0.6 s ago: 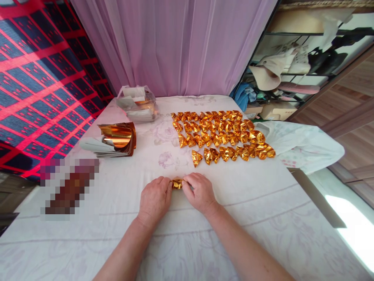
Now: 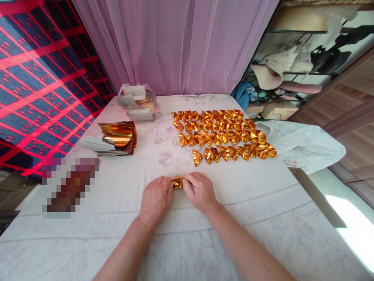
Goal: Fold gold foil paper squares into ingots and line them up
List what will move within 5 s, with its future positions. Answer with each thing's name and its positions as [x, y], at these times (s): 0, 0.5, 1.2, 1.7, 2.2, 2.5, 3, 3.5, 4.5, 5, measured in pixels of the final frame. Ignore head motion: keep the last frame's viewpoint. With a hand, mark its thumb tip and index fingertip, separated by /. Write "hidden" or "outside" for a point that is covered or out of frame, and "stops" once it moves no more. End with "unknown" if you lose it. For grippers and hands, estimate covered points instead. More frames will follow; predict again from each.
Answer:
folded gold foil ingot: [178, 183] [177, 183] [174, 179] [183, 168] [185, 157] stops
left hand: [170, 183]/[170, 189] [170, 182]/[169, 188] [164, 178]/[166, 176] [161, 176]/[163, 166] [160, 175]/[163, 166] [160, 175]/[163, 167] [160, 175]/[163, 167] [160, 175]/[163, 167] [158, 174]/[161, 166] [97, 175]/[80, 171]
right hand: [186, 179]/[186, 187] [184, 180]/[185, 186] [182, 185]/[184, 191] [191, 175]/[191, 182] [188, 165]/[187, 171] [185, 164]/[187, 172] [194, 166]/[193, 169] [195, 165]/[194, 168] [183, 163]/[185, 154] [185, 163]/[186, 155]

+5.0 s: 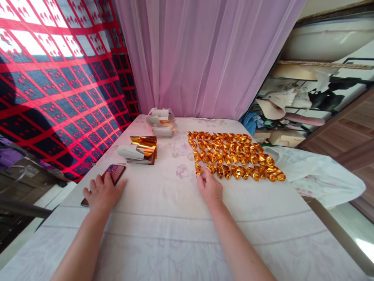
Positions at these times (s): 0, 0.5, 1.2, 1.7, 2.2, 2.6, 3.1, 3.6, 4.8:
gold foil square with white back: hidden hidden hidden hidden hidden hidden hidden [145, 142] [160, 146]
left hand: [125, 178]/[111, 173] [118, 175]/[109, 171] [94, 175]/[113, 170] [103, 172]/[112, 173] [118, 180]/[112, 176] [118, 182]/[110, 178] [152, 178]/[154, 179] [147, 176]/[151, 178] [147, 175]/[151, 177]
right hand: [200, 176]/[200, 169] [201, 176]/[201, 170] [202, 177]/[201, 170] [202, 177]/[202, 170] [202, 177]/[202, 170] [202, 177]/[201, 171] [181, 176]/[177, 174] [158, 153]/[160, 155] [165, 148]/[162, 152]

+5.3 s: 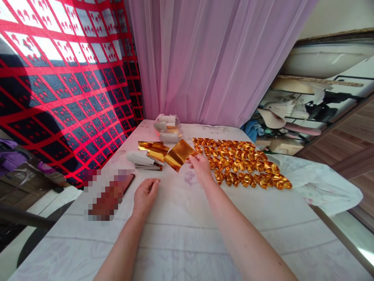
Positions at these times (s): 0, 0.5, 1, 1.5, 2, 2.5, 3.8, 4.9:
gold foil square with white back: [184, 151] [188, 194] [197, 209] [203, 208] stops
curled gold foil square: [173, 160] [163, 154] stops
left hand: [157, 181]/[159, 183] [165, 192]/[171, 183] [186, 211]/[192, 199] [192, 220]/[198, 211] [184, 211]/[192, 189] [205, 234]/[204, 209] stops
right hand: [189, 156]/[187, 159] [200, 201]/[191, 194] [215, 225]/[200, 216] [215, 217]/[210, 218] [206, 201]/[207, 206] [208, 202]/[204, 195] [207, 200]/[204, 194] [209, 202]/[206, 199]

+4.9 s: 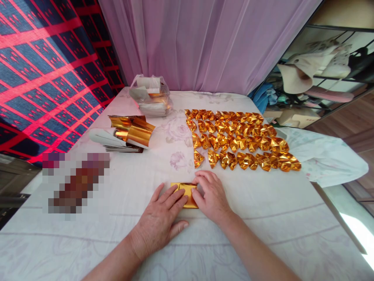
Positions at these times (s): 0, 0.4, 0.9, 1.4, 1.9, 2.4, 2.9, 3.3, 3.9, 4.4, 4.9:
left hand: [185, 223]/[188, 199] [185, 223]/[188, 200] [173, 202]/[175, 185] [172, 198]/[173, 191] [170, 195]/[168, 198] [171, 195]/[169, 199] [170, 194]/[169, 198] [169, 193]/[169, 196] [169, 192]/[168, 194] [168, 191]/[171, 191] [173, 197]/[172, 192]

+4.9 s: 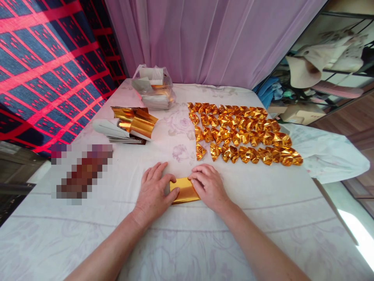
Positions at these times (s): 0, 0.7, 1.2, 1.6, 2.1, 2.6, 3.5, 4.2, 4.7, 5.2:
right hand: [194, 178]/[189, 180] [189, 189]/[189, 181] [190, 197]/[189, 181] [187, 198]/[188, 181] [196, 198]/[188, 182] [196, 197]/[188, 181] [192, 199]/[187, 179] stops

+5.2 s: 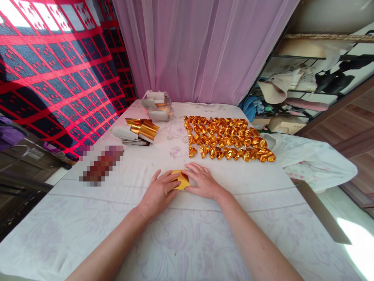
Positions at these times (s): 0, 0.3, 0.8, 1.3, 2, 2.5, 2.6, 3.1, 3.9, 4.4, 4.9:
left hand: [175, 189]/[181, 186] [171, 189]/[177, 188] [176, 185]/[181, 186] [177, 191]/[184, 188] [172, 189]/[175, 188] [175, 184]/[175, 184] [175, 184]/[174, 185] [176, 179]/[174, 181] [176, 175]/[172, 178] [185, 189]/[189, 182] [189, 200]/[190, 184]
right hand: [185, 188]/[181, 173] [185, 188]/[181, 174] [188, 197]/[184, 186] [189, 197]/[184, 186] [195, 190]/[192, 189] [193, 187]/[192, 184] [193, 186]/[190, 183] [194, 180]/[193, 182] stops

